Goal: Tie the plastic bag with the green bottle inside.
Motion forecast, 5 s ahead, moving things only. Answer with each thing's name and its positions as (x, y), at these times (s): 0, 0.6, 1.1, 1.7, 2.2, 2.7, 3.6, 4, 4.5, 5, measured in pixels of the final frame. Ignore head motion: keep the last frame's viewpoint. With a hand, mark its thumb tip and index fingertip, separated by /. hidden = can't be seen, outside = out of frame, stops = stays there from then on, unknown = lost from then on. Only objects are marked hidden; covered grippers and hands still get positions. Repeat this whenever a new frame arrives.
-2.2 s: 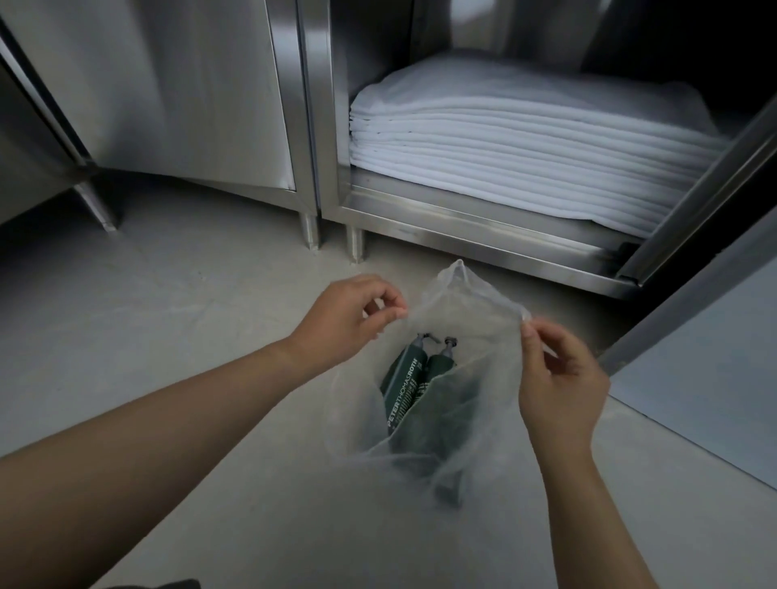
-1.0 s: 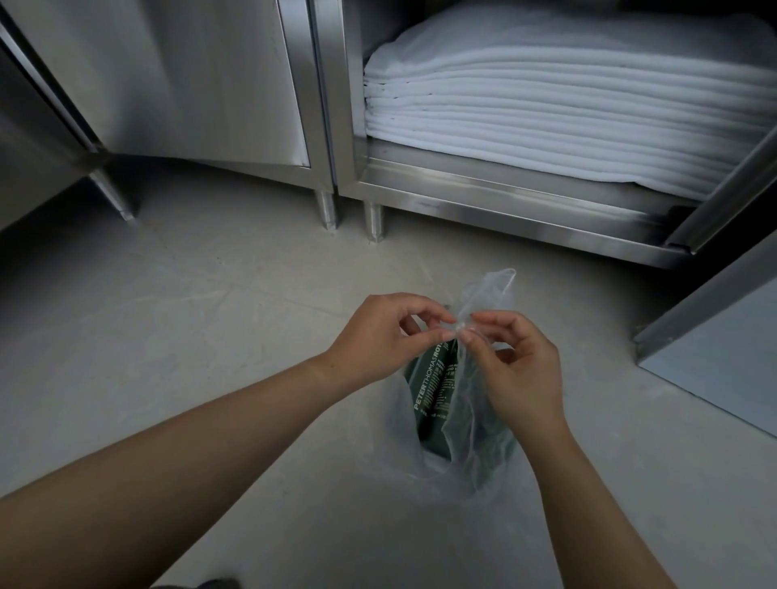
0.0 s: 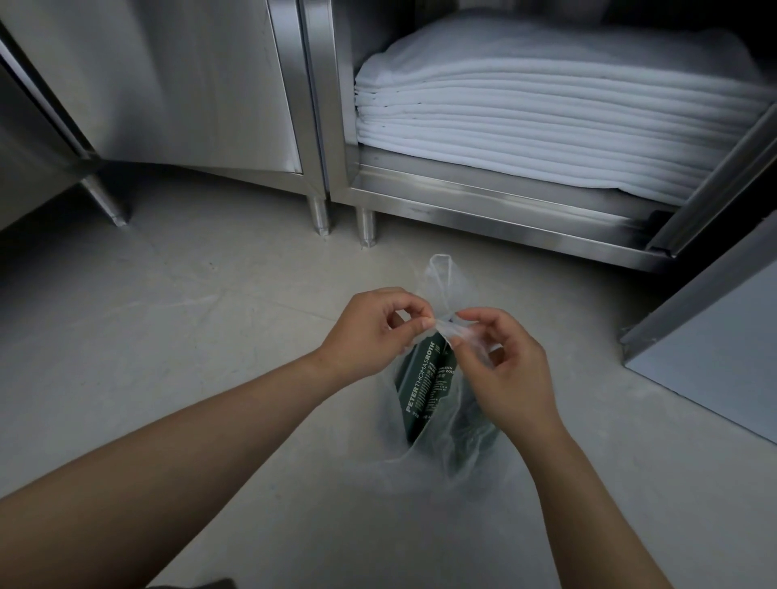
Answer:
clear plastic bag with green bottles: (439, 395) (440, 398) (441, 397) (439, 392) (429, 390) (442, 402) (445, 404) (459, 403) stops
left hand: (431, 321)/(434, 322) (430, 319)/(433, 320) (434, 316)/(437, 317) (420, 317)/(423, 315) (416, 318)/(417, 293) (447, 347)/(432, 343) (457, 346)/(446, 340) (482, 336)/(472, 333) (494, 340)/(483, 338) (487, 350)/(477, 346)
right hand: (451, 338)/(454, 319) (438, 335)/(434, 322) (442, 327)/(437, 336) (449, 328)/(441, 326) (427, 323)/(420, 319) (443, 347)/(439, 327) (464, 334)/(460, 333) (495, 321)/(490, 322) (510, 328)/(503, 329) (500, 329)/(499, 334)

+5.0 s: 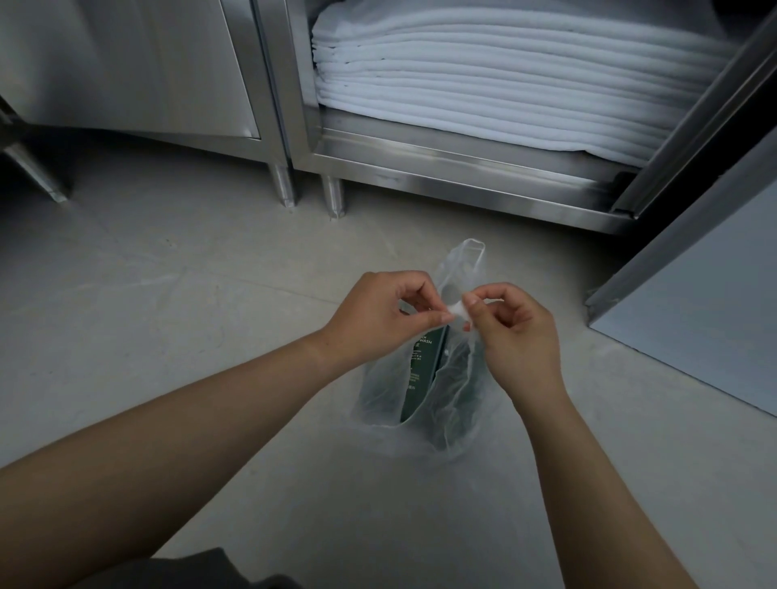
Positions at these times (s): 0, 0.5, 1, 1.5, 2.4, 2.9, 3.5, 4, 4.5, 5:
left hand: (454, 315)/(443, 312) (441, 293)/(432, 296) (447, 306)/(437, 303) (444, 296)/(435, 295) (437, 297)/(432, 297) (438, 301)/(432, 300) (420, 299)/(414, 298) (413, 307)/(423, 299) (431, 315)/(432, 306) (413, 312)/(419, 307)
right hand: (466, 293)/(465, 298) (444, 314)/(450, 285) (447, 303)/(446, 298) (447, 295)/(448, 292) (440, 313)/(443, 299) (440, 307)/(443, 298) (487, 303)/(484, 308) (482, 318)/(484, 319) (457, 325)/(461, 320) (485, 329)/(483, 336)

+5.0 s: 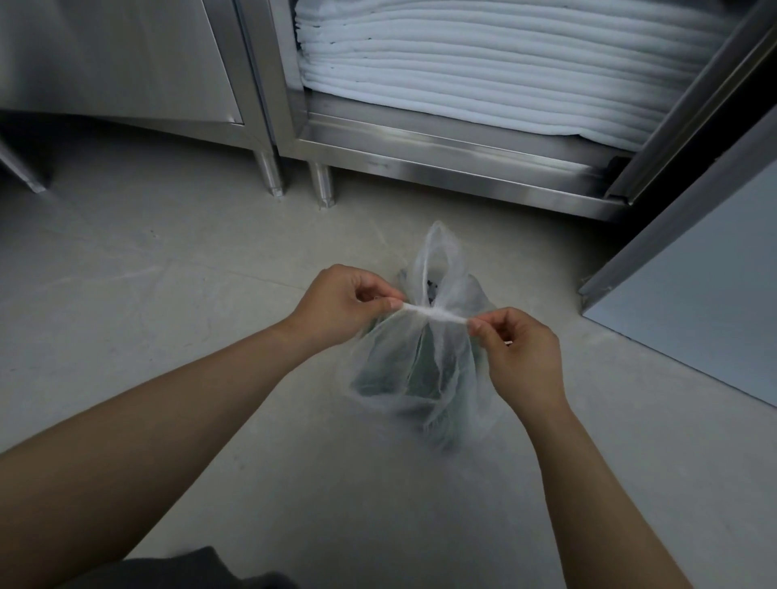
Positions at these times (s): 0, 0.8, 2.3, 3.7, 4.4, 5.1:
clear plastic bag with green bottles: (425, 359) (423, 364) (425, 392) (426, 380) (402, 399) (396, 400)
left hand: (400, 302)/(406, 297) (395, 325)/(392, 326) (374, 342)/(370, 337) (368, 332)/(371, 324) (364, 356)/(365, 326) (355, 375)/(356, 343)
right hand: (474, 319)/(472, 327) (468, 343)/(473, 340) (500, 371)/(497, 376) (484, 347)/(479, 350) (389, 382)/(399, 330) (359, 390)/(372, 345)

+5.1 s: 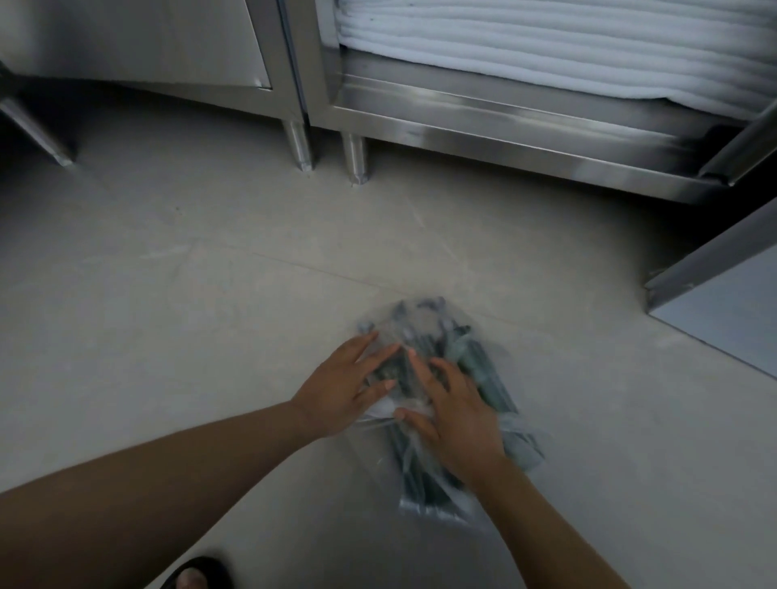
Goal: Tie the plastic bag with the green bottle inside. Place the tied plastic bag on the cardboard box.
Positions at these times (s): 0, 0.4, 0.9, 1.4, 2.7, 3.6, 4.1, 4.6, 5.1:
clear plastic bag with green bottles: (439, 410) (432, 418) (430, 432) (426, 434) hidden hidden hidden hidden hidden
left hand: (395, 381)/(394, 340) (390, 389)/(389, 352) (376, 379)/(384, 332) (373, 390)/(387, 350) unknown
right hand: (399, 398)/(413, 346) (407, 402)/(405, 386) (380, 423)/(402, 355) (388, 409)/(394, 380) unknown

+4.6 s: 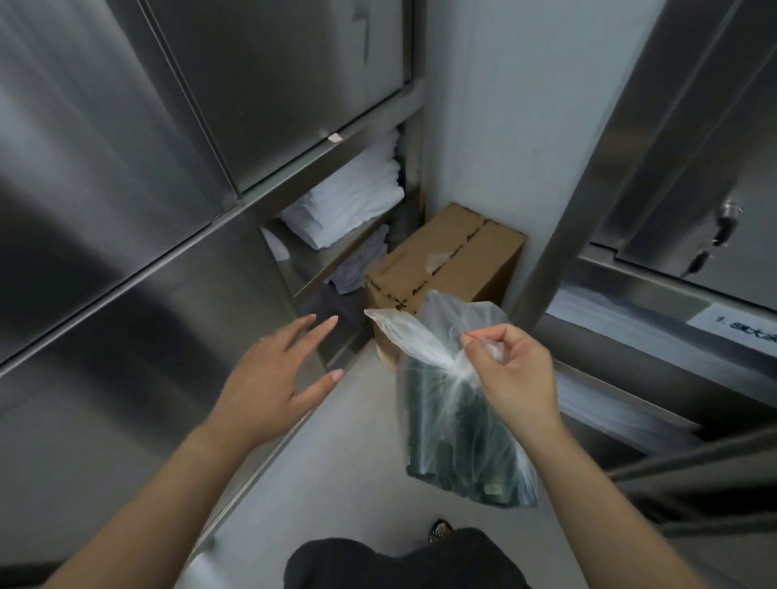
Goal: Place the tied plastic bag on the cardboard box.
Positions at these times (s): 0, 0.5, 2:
clear plastic bag with green bottles: (461, 403) (423, 263) (485, 188)
left hand: (342, 370)/(335, 317) (353, 231)/(350, 203) (456, 160)/(453, 155)
right hand: (464, 335)/(466, 342) (433, 214)/(433, 218) (491, 171)/(491, 171)

